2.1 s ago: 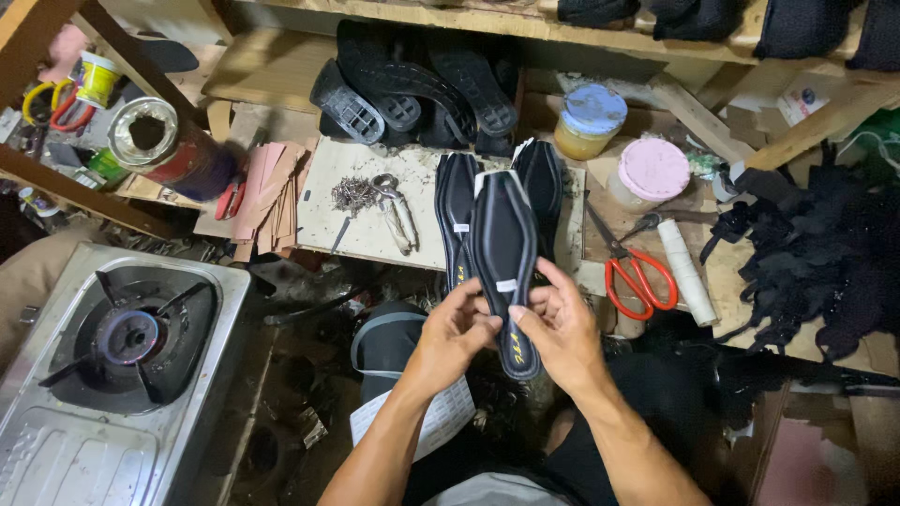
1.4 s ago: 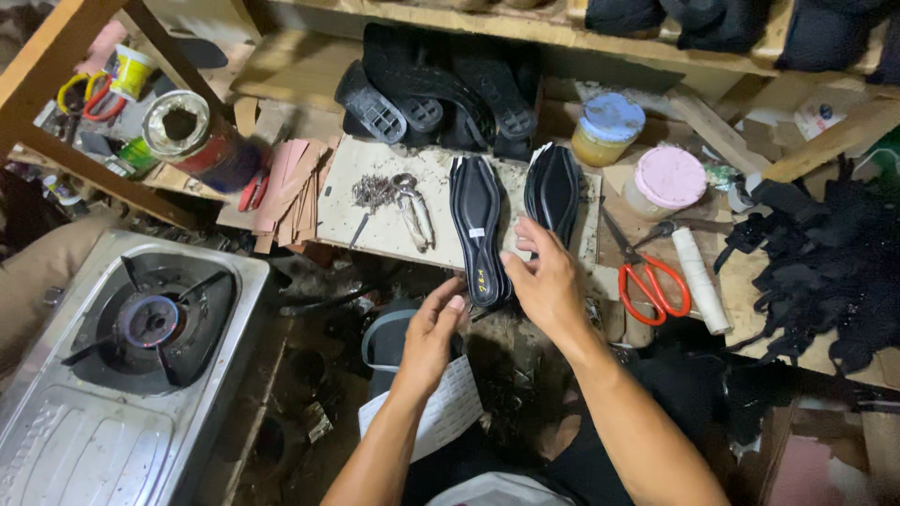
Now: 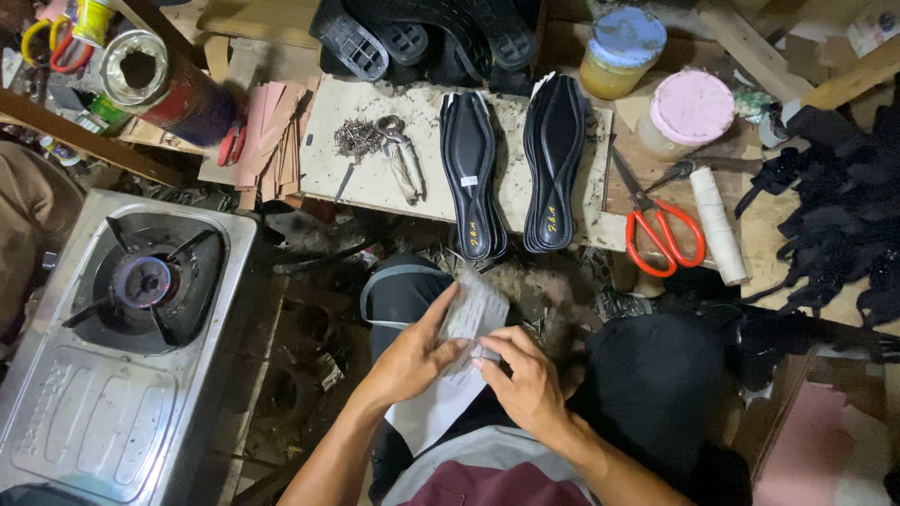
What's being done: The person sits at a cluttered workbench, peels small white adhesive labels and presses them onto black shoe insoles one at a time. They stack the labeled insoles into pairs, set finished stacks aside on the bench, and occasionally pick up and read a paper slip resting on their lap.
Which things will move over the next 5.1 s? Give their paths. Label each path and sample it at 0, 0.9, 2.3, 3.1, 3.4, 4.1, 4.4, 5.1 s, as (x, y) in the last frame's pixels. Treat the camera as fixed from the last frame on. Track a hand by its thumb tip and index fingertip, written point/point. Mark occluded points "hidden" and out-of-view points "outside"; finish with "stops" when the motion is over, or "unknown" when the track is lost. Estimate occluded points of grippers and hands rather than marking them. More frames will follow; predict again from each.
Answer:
white label sheet: (450, 363) (452, 382) (455, 388) (448, 387) (406, 374) (414, 360) (415, 358) (420, 357)
left hand: (466, 343)/(455, 282) (463, 329)/(463, 292) (471, 326)/(469, 292) (469, 328)/(469, 292) (406, 367)/(429, 326) (431, 348)/(423, 307) (440, 345)/(434, 305) (489, 254)/(467, 219)
right hand: (479, 361)/(484, 340) (486, 356)/(488, 336) (485, 372)/(481, 349) (485, 382)/(480, 349) (568, 276)/(592, 226) (566, 164)/(598, 110) (568, 165)/(605, 111) (544, 195)/(582, 142)

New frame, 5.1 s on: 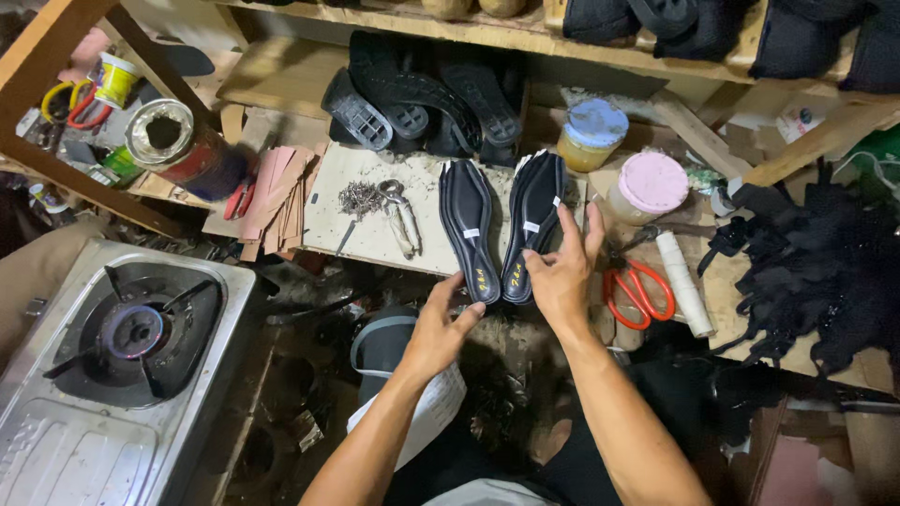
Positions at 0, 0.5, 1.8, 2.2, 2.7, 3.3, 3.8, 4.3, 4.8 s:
large stack of black insoles: (468, 229) (468, 229) (471, 228) (468, 207) (468, 207) (468, 207) (468, 207) (473, 234) (475, 232)
black insole: (533, 225) (532, 226) (472, 229) (470, 215) (470, 215) (470, 215) hidden hidden hidden
black insole: hidden hidden (531, 228) (537, 229) (515, 275) (518, 273) (479, 276) (472, 229) (475, 230)
black insole: hidden hidden hidden hidden (538, 211) (538, 211) (538, 211) (538, 211) (542, 230)
left hand: (479, 306)/(457, 272) (478, 299)/(469, 271) (476, 276)/(461, 249) (499, 279)/(484, 243) (526, 318)/(526, 279) (523, 328)/(528, 284) (485, 305)/(485, 288) (473, 244)/(437, 209) (472, 255)/(453, 229)
right hand: (529, 252)/(562, 205) (534, 257)/(571, 210) (535, 265)/(557, 220) (565, 270)/(611, 220) (539, 301)/(576, 255) (534, 300)/(570, 262) (536, 299)/(564, 257) (505, 287)/(524, 247) (550, 271)/(573, 237)

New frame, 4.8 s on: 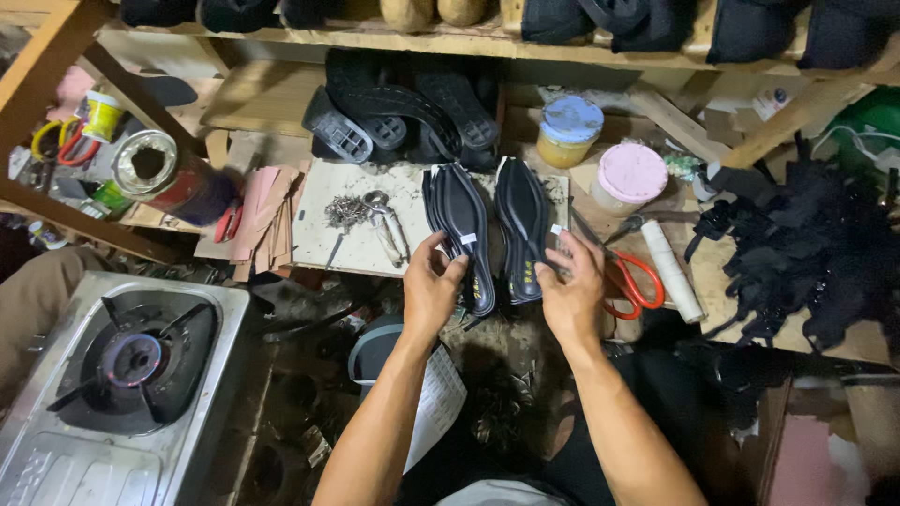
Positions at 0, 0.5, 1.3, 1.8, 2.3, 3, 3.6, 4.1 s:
black insole: (463, 233) (465, 228) (451, 231) (453, 230) (446, 224) stops
black insole: (523, 229) (527, 227) (530, 220) (534, 229) (523, 251) (511, 303) (510, 304) (437, 233)
left hand: (463, 259)/(443, 234) (479, 282)/(469, 258) (490, 295)/(485, 279) (472, 273)/(444, 241) (471, 289)/(445, 251) (509, 344)/(506, 307) (510, 354)/(510, 313) (444, 257)/(421, 227)
right hand: (542, 268)/(561, 233) (534, 273)/(550, 237) (501, 270)/(538, 214) (536, 275)/(582, 230) (520, 313)/(568, 264) (518, 323)/(545, 274) (515, 327)/(553, 271) (512, 305)/(534, 263)

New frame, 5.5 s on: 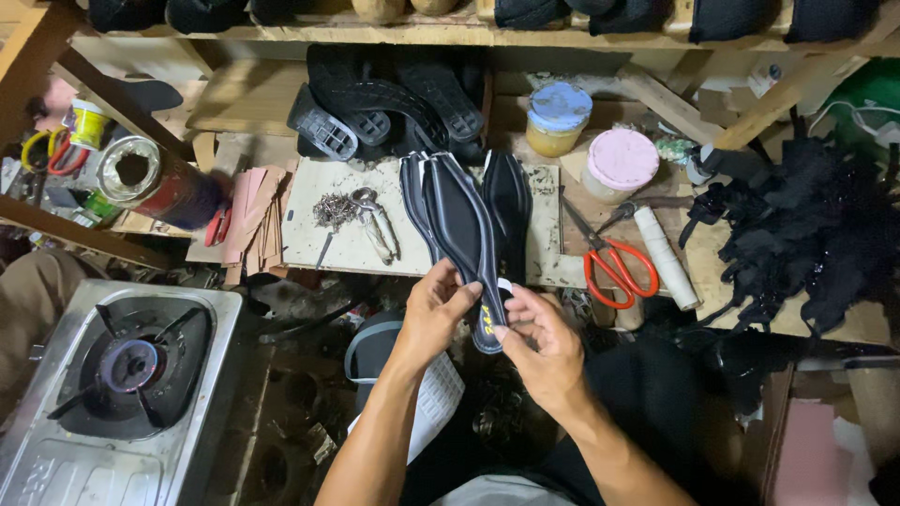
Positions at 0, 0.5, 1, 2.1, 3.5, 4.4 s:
white label sheet: (426, 402) (426, 402) (426, 402) (426, 402) (426, 402) (419, 419)
black insole: (465, 250) (485, 278) (487, 282) (420, 217) (440, 213) (440, 213)
left hand: (480, 286)/(477, 272) (495, 318)/(498, 298) (489, 305)/(487, 312) (428, 223)/(410, 211) (418, 279)/(402, 240) (433, 366)/(430, 377)
right hand: (498, 331)/(511, 287) (506, 327)/(503, 291) (503, 326)/(505, 293) (494, 286)/(508, 250) (503, 352)/(499, 331) (455, 431)/(457, 403)

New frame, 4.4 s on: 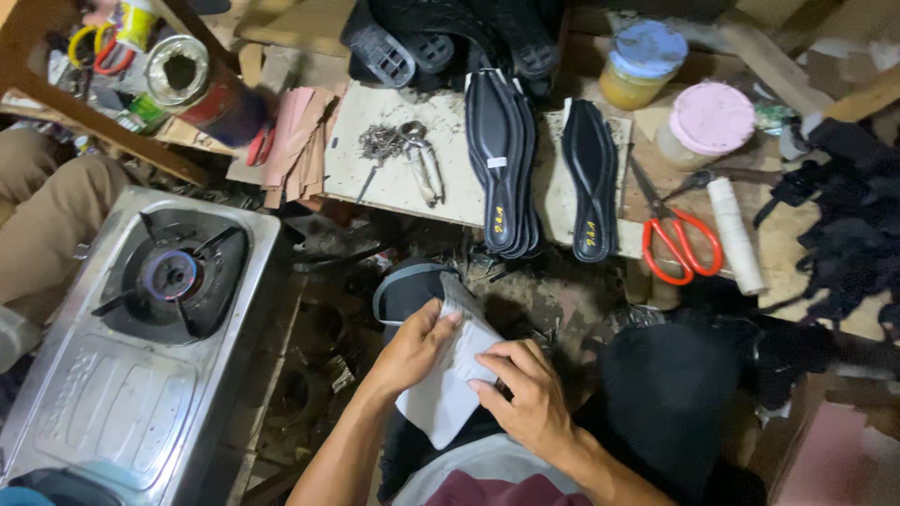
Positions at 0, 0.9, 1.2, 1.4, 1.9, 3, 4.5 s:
white label sheet: (453, 365) (500, 340) (493, 351) (491, 345) (413, 381) (454, 366) (454, 366)
small stack of black insoles: (591, 179) (591, 179) (591, 179) (591, 179) (589, 174) (504, 291) (521, 298)
left hand: (460, 317)/(454, 328) (490, 334)/(497, 326) (494, 330)/(499, 324) (484, 333)/(488, 322) (385, 376)/(375, 352) (521, 326)/(526, 311) (533, 349)/(538, 332)
right hand: (477, 383)/(482, 356) (503, 364)/(504, 354) (504, 366)/(507, 355) (501, 371)/(502, 364) (563, 240)/(594, 194) (589, 331)/(591, 315) (561, 333)/(593, 289)

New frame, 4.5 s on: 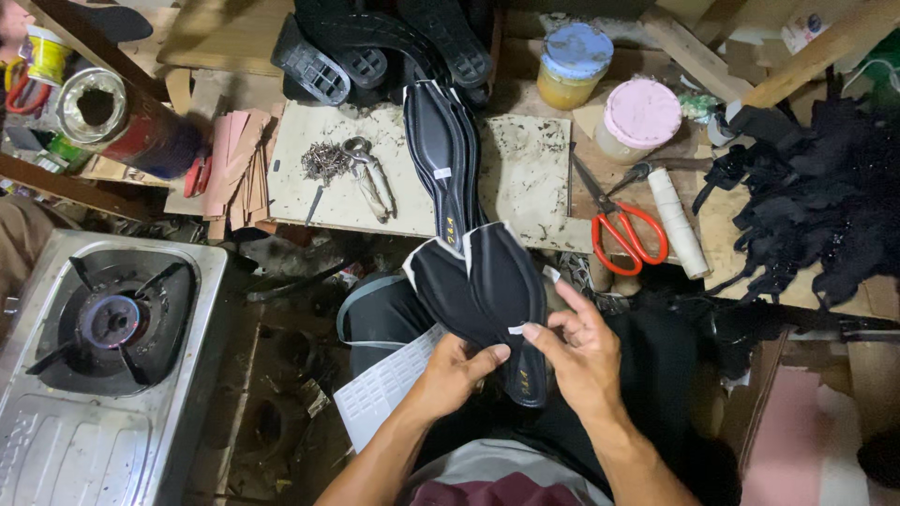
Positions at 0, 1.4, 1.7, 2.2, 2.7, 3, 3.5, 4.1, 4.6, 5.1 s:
large stack of black insoles: (444, 166) (444, 166) (444, 166) (444, 166) (444, 166) (433, 173) (479, 220) (501, 171) (515, 127) (511, 177)
small stack of black insoles: (485, 304) (495, 315) (501, 318) (510, 329) (498, 219) hidden hidden hidden hidden hidden
left hand: (503, 352)/(508, 334) (510, 362)/(522, 342) (515, 365)/(527, 349) (524, 371)/(528, 338) (434, 255)/(420, 233) (435, 200)/(441, 192) (483, 249)/(453, 213) (481, 225)/(456, 126) (505, 209)/(462, 120) (478, 228)/(458, 147)
right hand: (529, 333)/(556, 286) (522, 360)/(514, 339) (519, 354)/(525, 338) (530, 345)/(552, 307) (506, 244)/(528, 195) (437, 194)/(478, 146) (474, 283)/(491, 230) (503, 346)/(508, 318) (496, 372)/(499, 345) (499, 376)/(502, 347)

